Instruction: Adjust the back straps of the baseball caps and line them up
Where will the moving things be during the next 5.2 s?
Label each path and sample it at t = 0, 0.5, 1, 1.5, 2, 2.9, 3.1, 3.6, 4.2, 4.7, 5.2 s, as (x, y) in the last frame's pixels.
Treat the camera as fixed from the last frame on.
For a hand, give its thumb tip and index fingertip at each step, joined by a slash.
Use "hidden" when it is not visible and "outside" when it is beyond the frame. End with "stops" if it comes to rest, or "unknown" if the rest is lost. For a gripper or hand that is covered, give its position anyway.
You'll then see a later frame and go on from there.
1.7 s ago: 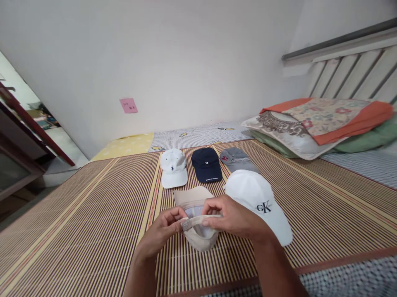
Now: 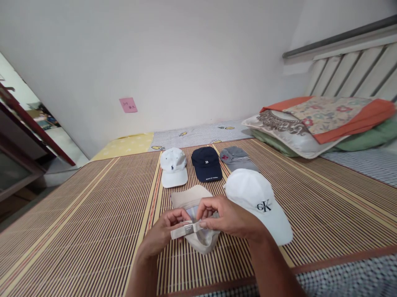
left hand: (191, 221)/(189, 228) (193, 219)/(190, 227) (194, 220)/(190, 227) (178, 227)/(184, 228) (183, 228)/(180, 230) (182, 224)/(179, 228) (182, 225)/(180, 229) (185, 230)/(180, 232) (187, 231)/(180, 232) (186, 227)/(179, 231) (177, 215)/(180, 217)
right hand: (202, 226)/(199, 224) (202, 224)/(202, 223) (199, 224)/(200, 224) (207, 217)/(204, 214) (205, 217)/(206, 220) (209, 220)/(207, 218) (210, 220)/(208, 217) (209, 218)/(207, 216) (210, 218)/(207, 215) (208, 216)/(206, 213) (216, 193)/(212, 194)

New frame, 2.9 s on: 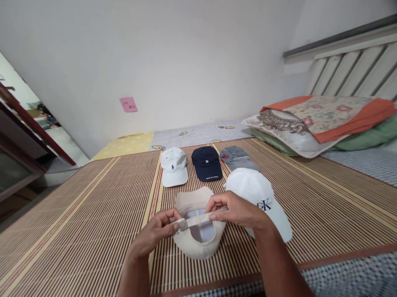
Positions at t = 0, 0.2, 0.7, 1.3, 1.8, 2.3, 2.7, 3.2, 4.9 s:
beige baseball cap: (199, 223) (200, 223) (200, 222) (201, 221) (200, 221) (200, 220) (189, 224) (187, 227) (200, 232)
left hand: (183, 223)/(180, 227) (183, 224)/(181, 228) (185, 229)/(181, 231) (187, 230)/(180, 231) (186, 226)/(179, 229) (177, 214)/(181, 216) (169, 208)/(171, 209) (180, 211)/(180, 218) unknown
right hand: (209, 219)/(207, 217) (210, 219)/(208, 216) (210, 217)/(208, 215) (210, 217)/(207, 214) (209, 215)/(206, 212) (216, 193)/(213, 194) (226, 202)/(212, 196) (211, 216)/(195, 205) (227, 187)/(204, 193)

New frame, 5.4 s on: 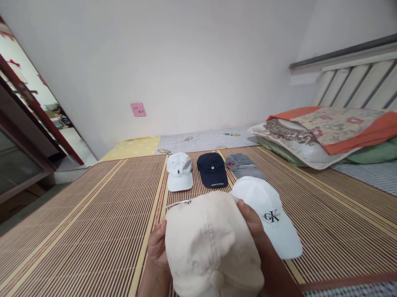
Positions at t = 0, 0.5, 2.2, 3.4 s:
beige baseball cap: (212, 246) (210, 246) (201, 227) (205, 228)
left hand: (168, 223)/(174, 216) (170, 217)/(177, 209) (177, 206)/(183, 197) (184, 208)/(187, 200)
right hand: (235, 199)/(222, 208) (245, 203)/(233, 210) (216, 195)/(216, 195) (219, 200)/(220, 197)

